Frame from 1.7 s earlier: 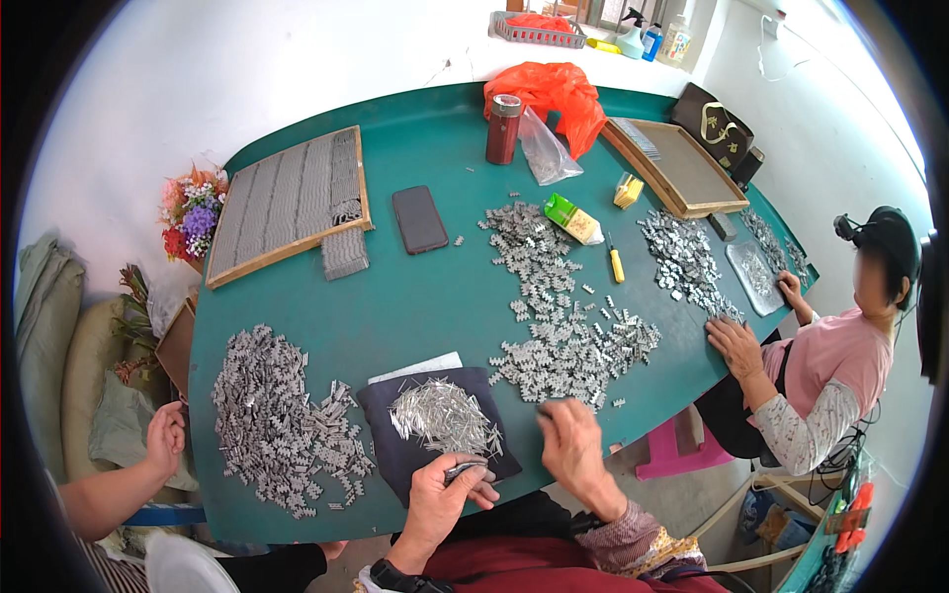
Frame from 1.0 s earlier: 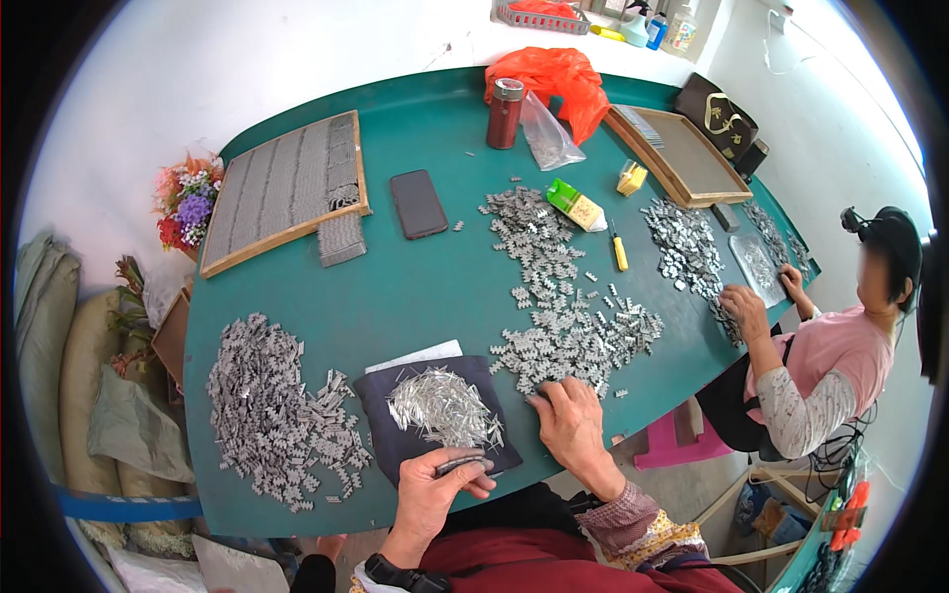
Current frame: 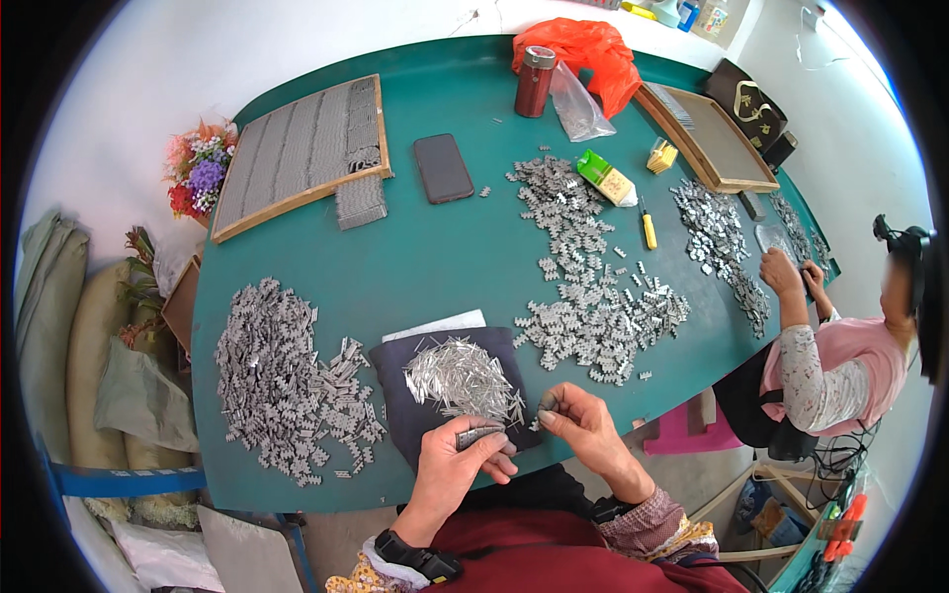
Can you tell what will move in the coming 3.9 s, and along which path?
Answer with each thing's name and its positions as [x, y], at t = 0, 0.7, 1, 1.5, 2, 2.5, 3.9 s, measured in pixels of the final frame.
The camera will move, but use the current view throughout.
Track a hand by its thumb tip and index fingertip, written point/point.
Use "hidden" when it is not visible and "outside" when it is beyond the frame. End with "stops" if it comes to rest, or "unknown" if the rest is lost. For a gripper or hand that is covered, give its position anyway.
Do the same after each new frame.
small metal band link: [535, 425] [510, 438] [509, 442] hidden hidden hidden hidden
small metal band link: hidden hidden hidden hidden hidden [546, 369] [498, 432]
left hand: [500, 435]/[503, 433] [500, 446]/[504, 440] [501, 446]/[504, 439] [502, 450]/[508, 441] [486, 443]/[491, 438] stops
right hand: [542, 415]/[542, 411] [523, 445]/[521, 435] [520, 442]/[521, 438] [517, 446]/[518, 440] [569, 385]/[570, 376] [553, 375]/[553, 367] [505, 439]/[505, 433]

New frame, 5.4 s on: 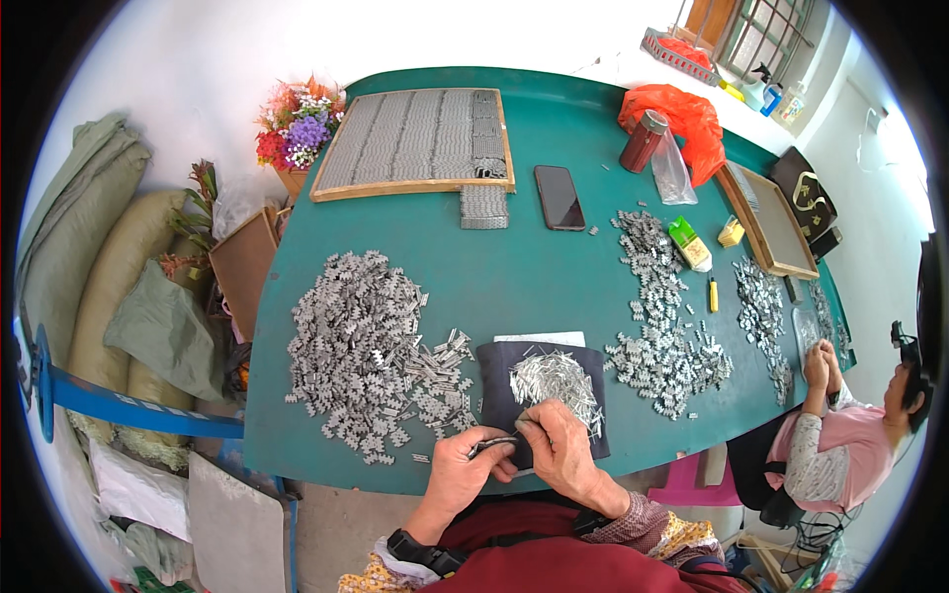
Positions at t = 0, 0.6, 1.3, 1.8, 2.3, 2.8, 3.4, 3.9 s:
right hand: [522, 425]/[528, 423] [522, 430]/[527, 426] [524, 457]/[518, 437] [539, 409]/[540, 402] [548, 413]/[532, 391] [535, 432]/[521, 416] [514, 446]/[515, 438] [513, 445]/[514, 440]

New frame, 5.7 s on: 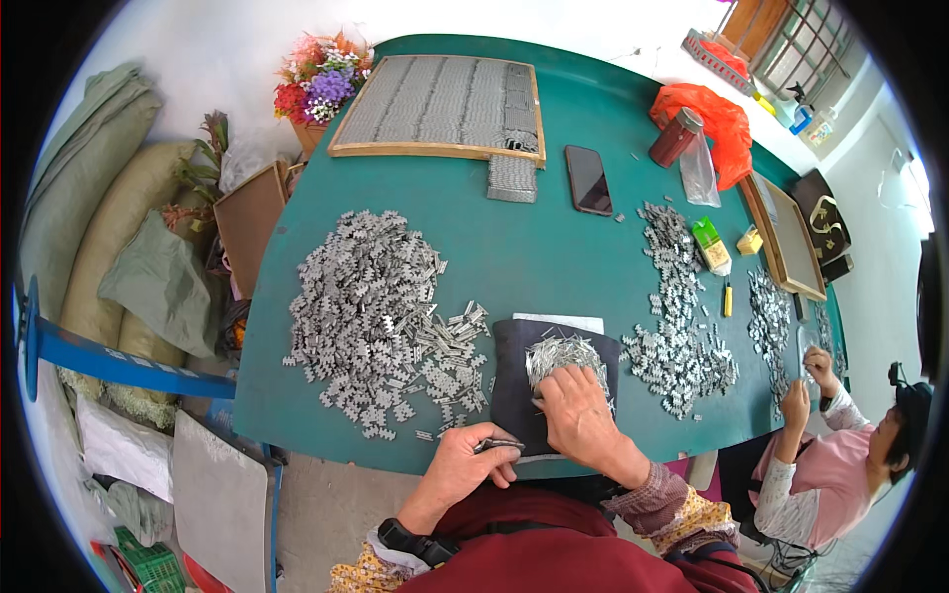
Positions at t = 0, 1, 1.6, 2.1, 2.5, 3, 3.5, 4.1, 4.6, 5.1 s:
metal watch band: [500, 443] [508, 442] [509, 439] [514, 428] [521, 435] [521, 436] [555, 422] [584, 419] stops
small metal band link: hidden hidden hidden hidden hidden [622, 387] [617, 412] [602, 423] hidden hidden
left hand: [516, 450]/[518, 449] [529, 446]/[532, 447] [530, 445]/[532, 446] [533, 433]/[535, 430] [536, 439]/[541, 435] [534, 442]/[539, 433] [571, 430]/[574, 424] [599, 424]/[599, 417] [595, 428]/[596, 421] [591, 423]/[592, 419]
right hand: [545, 404]/[545, 395] [526, 429]/[524, 427] [525, 434]/[524, 427] [568, 443]/[567, 417] [648, 396]/[638, 380] [632, 396]/[633, 386] [619, 421]/[631, 414] [601, 428]/[608, 423] [600, 431]/[611, 425] [606, 429]/[615, 421]

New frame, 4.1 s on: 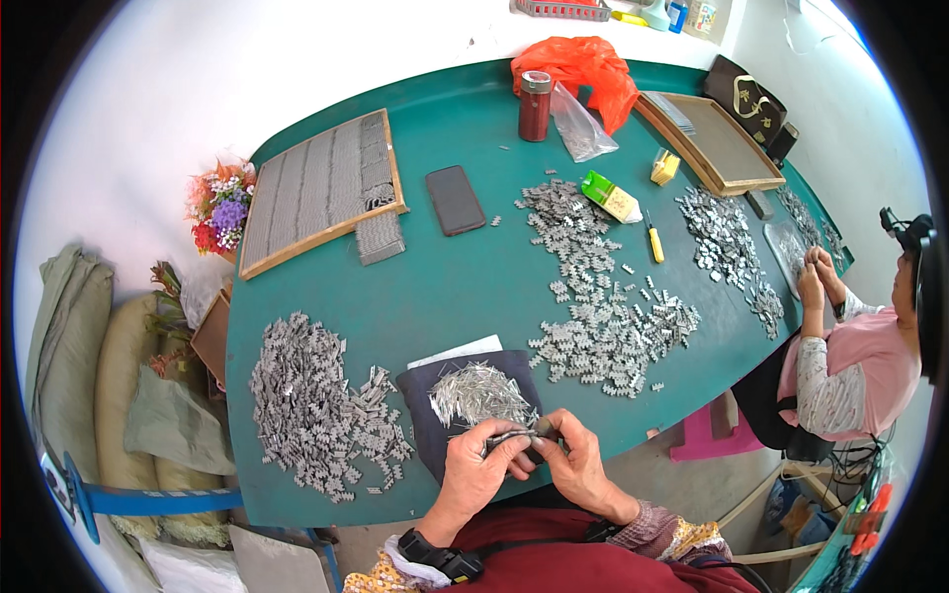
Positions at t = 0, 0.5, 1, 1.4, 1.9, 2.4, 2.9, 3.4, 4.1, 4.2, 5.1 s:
left hand: [524, 439]/[526, 431] [524, 443]/[527, 434] [517, 440]/[522, 434] [510, 436]/[521, 426] [499, 429]/[526, 429] [467, 414]/[528, 433] [464, 415]/[528, 437] [500, 434]/[530, 432] [521, 453]/[526, 453] stops
right hand: [536, 439]/[540, 433] [537, 442]/[542, 435] [545, 437]/[548, 428] [553, 427]/[551, 417] [537, 443]/[538, 433] [536, 442]/[536, 436] [537, 443]/[537, 441] [544, 437]/[543, 436] [683, 344]/[687, 342] [680, 349]/[684, 347] [656, 395]/[659, 387]

